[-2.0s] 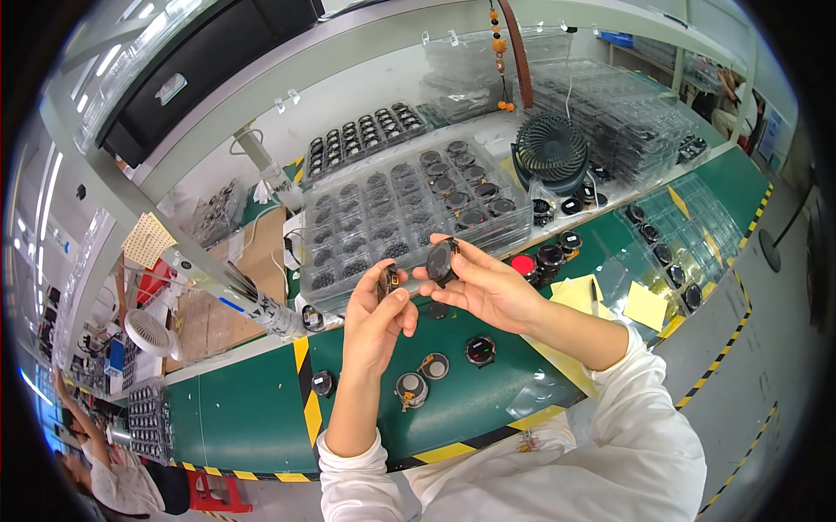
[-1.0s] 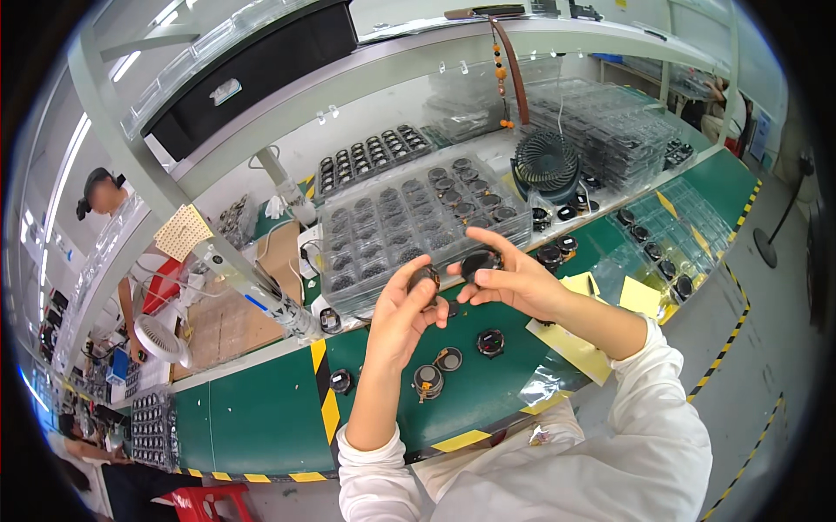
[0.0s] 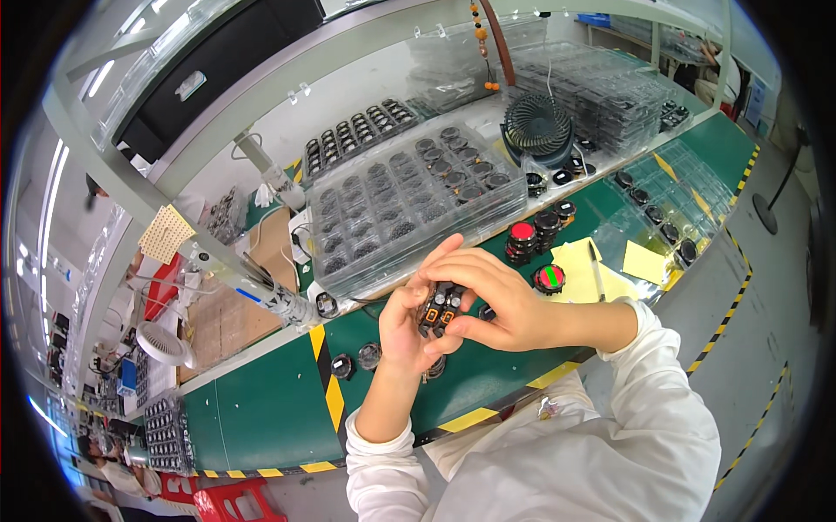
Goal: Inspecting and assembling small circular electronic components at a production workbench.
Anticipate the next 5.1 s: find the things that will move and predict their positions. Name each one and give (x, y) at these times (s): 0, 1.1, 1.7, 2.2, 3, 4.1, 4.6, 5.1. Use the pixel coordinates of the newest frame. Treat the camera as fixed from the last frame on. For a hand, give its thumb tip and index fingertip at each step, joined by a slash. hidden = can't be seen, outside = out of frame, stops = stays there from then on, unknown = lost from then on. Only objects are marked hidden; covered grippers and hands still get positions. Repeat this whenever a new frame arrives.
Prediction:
black round smartwatch body: (432, 311) (471, 291) (673, 213) (692, 219) (680, 218) stops
black round smartwatch body: (448, 308) (482, 291) (674, 211) (693, 217) (695, 237) stops
round smartwatch with lit test screen: (550, 278) (550, 278) (550, 278) (550, 278) (548, 276) (392, 257) (402, 258) (399, 255)
round smartwatch with lit test screen: hidden hidden hidden hidden (544, 282) (447, 215) (446, 235) (439, 233)
left hand: (415, 284)/(452, 237) (467, 287)/(440, 244) (468, 278)/(443, 236) (476, 291)/(457, 243) (461, 292)/(448, 240) (372, 249)/(390, 233) (388, 247)/(398, 235) (387, 250)/(394, 231)
right hand: (448, 331)/(433, 272) (471, 322)/(462, 283) (665, 226)/(671, 202) (681, 226)/(689, 207) (557, 296)/(539, 271) (451, 195)/(431, 198) (442, 215)/(426, 220) (443, 220)/(423, 215)

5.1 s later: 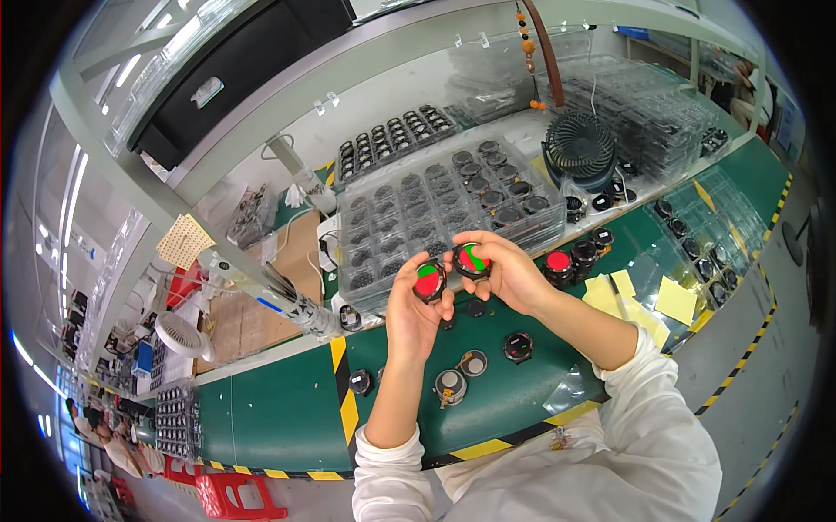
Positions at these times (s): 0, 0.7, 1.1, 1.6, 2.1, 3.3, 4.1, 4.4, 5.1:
left hand: (415, 274)/(425, 253) (403, 274)/(426, 255) (410, 274)/(425, 256) (412, 281)/(421, 252) (430, 281)/(424, 251) (413, 278)/(422, 252) (427, 279)/(418, 249) (439, 291)/(410, 244) (435, 287)/(422, 257)
right hand: (478, 247)/(457, 239) (477, 242)/(461, 244) (474, 242)/(462, 245) (483, 244)/(458, 233) (473, 261)/(457, 236) (475, 258)/(457, 239) (481, 251)/(457, 235) (475, 275)/(461, 224) (480, 282)/(458, 241)

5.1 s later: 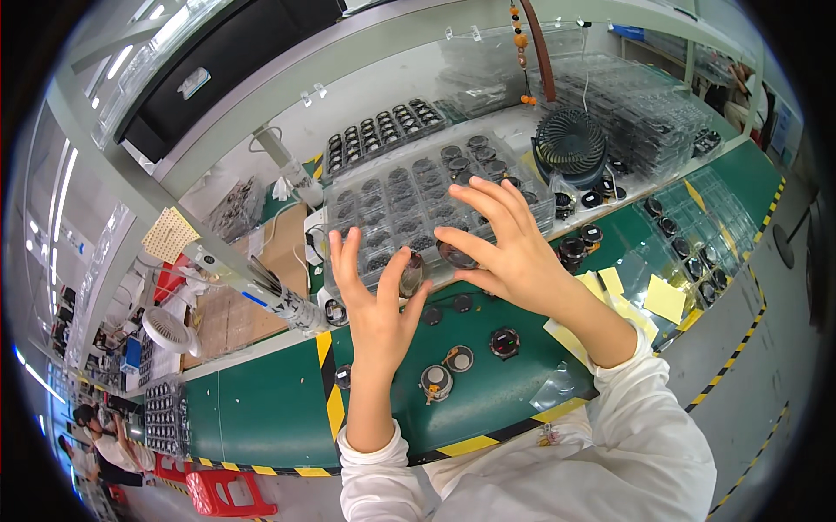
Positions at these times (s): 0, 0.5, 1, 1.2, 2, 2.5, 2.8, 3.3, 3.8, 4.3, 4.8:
round smartwatch with lit test screen: (410, 274) (404, 274) (411, 273) (416, 277) (414, 279) (419, 276) (424, 280) (426, 281) (493, 323) (530, 379) (528, 380)
left hand: (421, 282)/(407, 252) (425, 289)/(398, 254) (432, 291)/(409, 250) (417, 281)/(415, 255) (417, 281)/(415, 255) (438, 293)/(411, 251) (445, 301)/(418, 254) (448, 304)/(421, 255) (503, 349)/(494, 309) (531, 388)/(531, 351) (532, 397)/(529, 343)
right hand: (466, 277)/(444, 236) (464, 278)/(443, 235) (471, 236)/(446, 222) (469, 234)/(443, 224) (459, 259)/(443, 229) (455, 267)/(441, 226) (454, 264)/(443, 237) (453, 268)/(440, 234) (464, 256)/(451, 223) (465, 265)/(458, 215) (453, 272)/(440, 216)

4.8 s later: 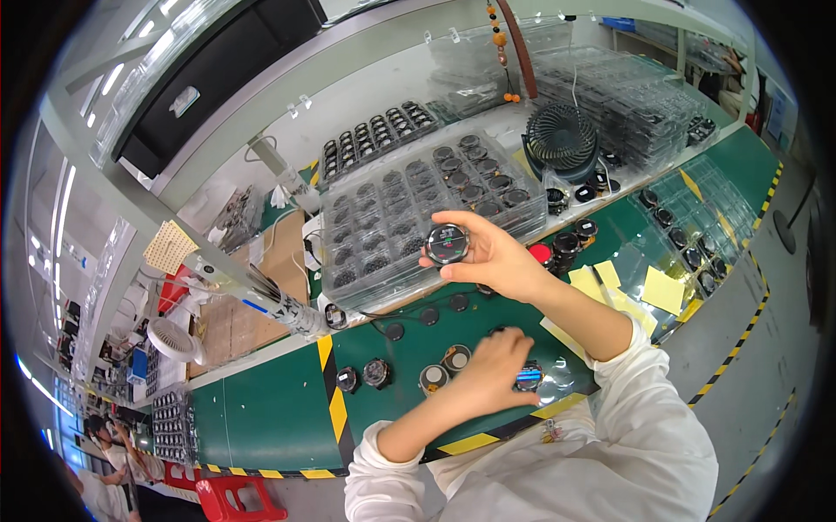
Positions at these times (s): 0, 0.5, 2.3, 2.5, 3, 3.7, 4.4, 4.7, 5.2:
round smartwatch with lit test screen: (528, 376) (527, 363) (406, 275) (412, 279) (401, 285) (416, 292) (420, 291) (422, 290) (415, 292)
round smartwatch with lit test screen: (447, 243) (449, 248) (443, 255) (446, 260) (421, 269) (432, 275) (437, 275) (439, 274) (431, 277)
pen: hidden hidden hidden hidden (619, 326) (607, 284) (586, 330) (589, 332) (603, 325)
large yellow paper sheet: (581, 317) (581, 317) (581, 317) (581, 317) (581, 317) (581, 317) (597, 322) (598, 322) (610, 313)
clear plastic film: (558, 375) (558, 375) (558, 375) (558, 375) (558, 375) (558, 375) (558, 375) (558, 375) (595, 363)
left hand: (531, 393)/(528, 340) (527, 381)/(528, 343) (427, 293)/(393, 247) (432, 305)/(408, 251) (427, 310)/(400, 251) (441, 318)/(413, 256) unknown
right hand: (447, 271)/(434, 216) (461, 244)/(433, 224) (440, 286)/(433, 230) (443, 291)/(433, 237) (557, 283)/(559, 253) (608, 302)/(612, 285) (573, 349)/(587, 325) (580, 342)/(589, 325) (604, 332)/(607, 323)

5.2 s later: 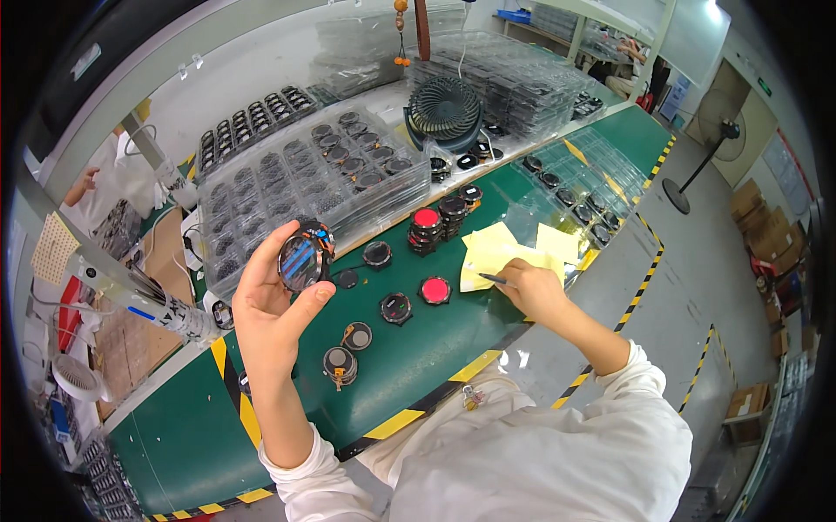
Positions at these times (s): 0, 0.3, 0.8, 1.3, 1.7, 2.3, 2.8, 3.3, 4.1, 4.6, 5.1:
round smartwatch with lit test screen: (302, 260) (300, 260) (351, 269) (397, 287) (404, 288) (406, 290) (411, 291) (411, 289) (416, 291) (509, 339) (505, 340)
round smartwatch with lit test screen: (317, 240) (316, 240) (366, 250) (410, 271) (417, 274) (420, 277) (424, 278) (423, 276) (429, 279) (509, 318) (504, 319)
pen: (500, 281) (551, 238) (583, 255) (589, 249) (564, 238) (541, 249) (508, 270) (526, 309) (574, 278) (559, 348) (597, 313)
large yellow paper sheet: (507, 266) (513, 243) (543, 253) (517, 280) (517, 280) (524, 292) (531, 296) (525, 296) stops
clear plastic film: (509, 307) (522, 261) (551, 250) (542, 267) (525, 271) (529, 287) (553, 268) (542, 313) (552, 289) (537, 292) (544, 285)
left hand: (333, 286)/(293, 223) (333, 285)/(294, 221) (374, 300)/(344, 234) (421, 319)/(401, 252) (425, 320)/(406, 257) (428, 324)/(410, 259) (432, 325)/(415, 260) (432, 323)/(414, 260) (435, 326)/(423, 264) (509, 361)/(519, 321) (504, 362)/(514, 324)
right hand: (503, 288)/(503, 279) (534, 252)/(533, 256) (566, 244)/(544, 245) (589, 217)/(562, 243) (562, 257)/(559, 249) (534, 271)/(529, 244) (513, 280)/(496, 269) (521, 328)/(507, 310) (541, 258)/(523, 265) (537, 356)/(542, 329) (573, 300)/(571, 300)

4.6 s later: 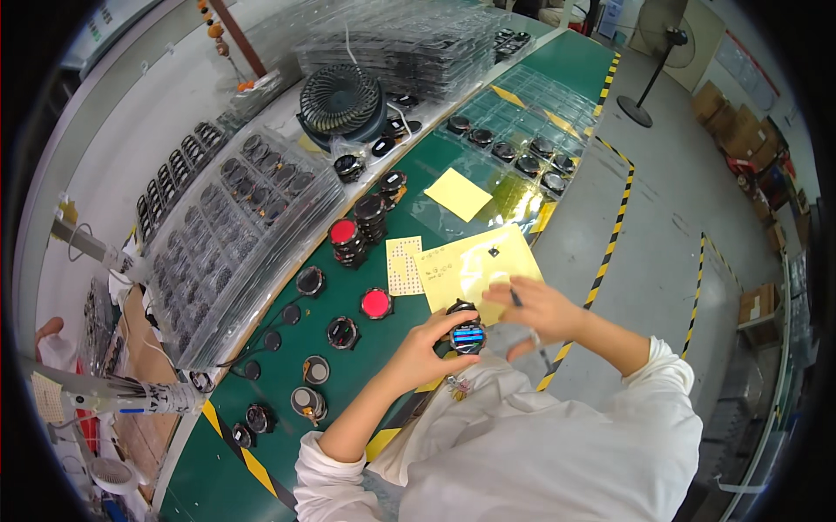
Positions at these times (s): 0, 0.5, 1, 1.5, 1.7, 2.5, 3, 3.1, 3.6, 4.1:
round smartwatch with lit test screen: (468, 337) (463, 339) (467, 341) (469, 343) (473, 351) (477, 357) stops
round smartwatch with lit test screen: (462, 315) (457, 316) (460, 318) (460, 320) (464, 326) (466, 333) stops
pen: (530, 329) (566, 280) (532, 145) (541, 160) (493, 180) (455, 223) (484, 262) (479, 262) (522, 298) (484, 280)
large yellow paper sheet: (478, 273) (478, 273) (472, 257) (461, 281) (461, 281) (461, 281) (450, 279) (448, 280) (471, 281) (471, 289)
clear plastic film: (490, 274) (496, 265) (487, 180) (483, 169) (482, 209) (490, 210) stops
left hand: (474, 360)/(474, 315) (468, 363)/(470, 319) (473, 364)/(475, 320) (473, 365)/(476, 323) (478, 373)/(482, 330) (483, 380)/(485, 336) stops
right hand: (507, 343)/(505, 314) (533, 274)/(532, 272) (499, 128)/(501, 139) (513, 129)/(510, 115) (480, 172)/(475, 156) (440, 216)/(437, 191) (440, 261)/(428, 252) (437, 256)/(427, 243) (480, 296)/(466, 285) (447, 277)/(432, 258)

